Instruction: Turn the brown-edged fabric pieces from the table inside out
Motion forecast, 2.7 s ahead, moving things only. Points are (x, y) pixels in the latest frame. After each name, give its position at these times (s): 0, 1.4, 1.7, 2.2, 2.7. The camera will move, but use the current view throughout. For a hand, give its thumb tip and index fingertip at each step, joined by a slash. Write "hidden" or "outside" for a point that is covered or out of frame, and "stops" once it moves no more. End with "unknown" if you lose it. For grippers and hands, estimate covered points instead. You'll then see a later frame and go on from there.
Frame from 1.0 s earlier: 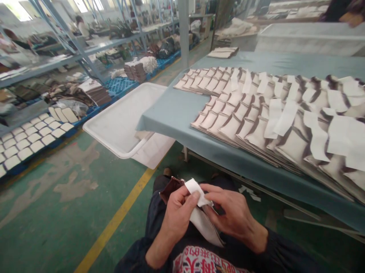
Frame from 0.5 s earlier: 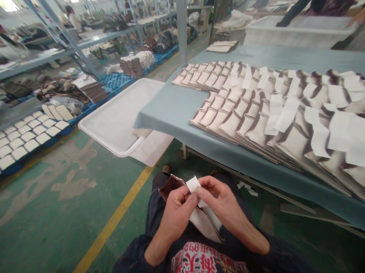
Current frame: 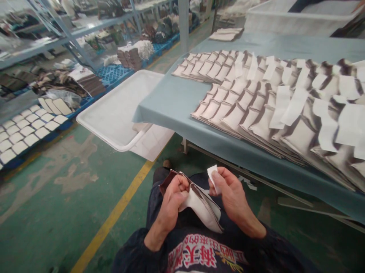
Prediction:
cream fabric pouch with brown lining: (194, 201) (170, 183) (169, 183) (171, 183) (173, 184)
white wrapping strip: (214, 177) (189, 186) (188, 186) (190, 185) (191, 187)
left hand: (189, 193)/(189, 190) (177, 186)/(184, 189) (177, 187)/(184, 188) (178, 188)/(186, 189) (181, 189)/(185, 190)
right hand: (211, 171)/(211, 178) (183, 180)/(189, 189) stops

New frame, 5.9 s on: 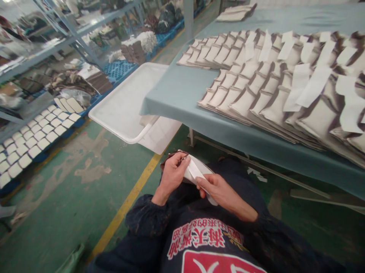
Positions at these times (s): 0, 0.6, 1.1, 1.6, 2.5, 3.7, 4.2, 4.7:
cream fabric pouch with brown lining: (188, 168) (193, 171) (196, 182) (193, 181) (202, 196) (198, 188) (197, 177) (198, 188)
white wrapping strip: (198, 177) (202, 179) (203, 193) (199, 202) (202, 211) (200, 215) (202, 218) (194, 217)
left hand: (191, 159)/(191, 163) (193, 159)/(191, 162) (196, 168)/(202, 162) (190, 175)/(193, 177) (189, 192)/(198, 197) (195, 190)/(188, 197) (194, 194)/(181, 199) (189, 192)/(170, 195)
right hand: (195, 178)/(199, 192) (218, 196)/(222, 204) (203, 180)/(202, 155) (185, 189)/(203, 176) (194, 188)/(210, 194) (211, 192)/(206, 196) (205, 188)/(203, 195) (211, 179)/(214, 176)

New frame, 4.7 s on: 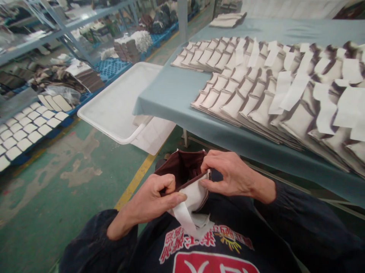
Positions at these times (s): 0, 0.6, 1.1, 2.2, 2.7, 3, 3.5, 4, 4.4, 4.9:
cream fabric pouch with brown lining: (189, 188) (195, 182) (209, 187) (202, 192) (198, 194) (198, 197) (198, 195) (196, 191) (195, 191) (193, 192)
white wrapping strip: (185, 217) (182, 201) (185, 193) hidden hidden hidden hidden hidden hidden hidden
left hand: (181, 192)/(161, 196) (173, 166)/(163, 171) (185, 167)/(179, 158) (194, 163)/(194, 169) (199, 169)/(190, 173) (196, 169)/(190, 174) (194, 167)/(191, 171) (196, 165)/(192, 170) (194, 168)/(191, 171) (195, 168)/(193, 171)
right hand: (203, 179)/(206, 176) (207, 170)/(217, 170) (214, 160)/(229, 156) (204, 164)/(205, 164) (202, 167)/(201, 166) (199, 167)/(201, 169) (198, 165)/(201, 168) (202, 160)/(197, 162) (199, 163)/(198, 166) (204, 161)/(206, 168)

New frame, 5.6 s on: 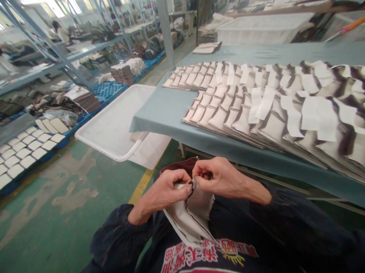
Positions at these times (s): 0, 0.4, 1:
left hand: (190, 188)/(187, 191) (185, 187)/(186, 189) (181, 178)/(182, 180)
right hand: (199, 180)/(197, 182) (198, 181)/(196, 184) (193, 173)/(192, 176)

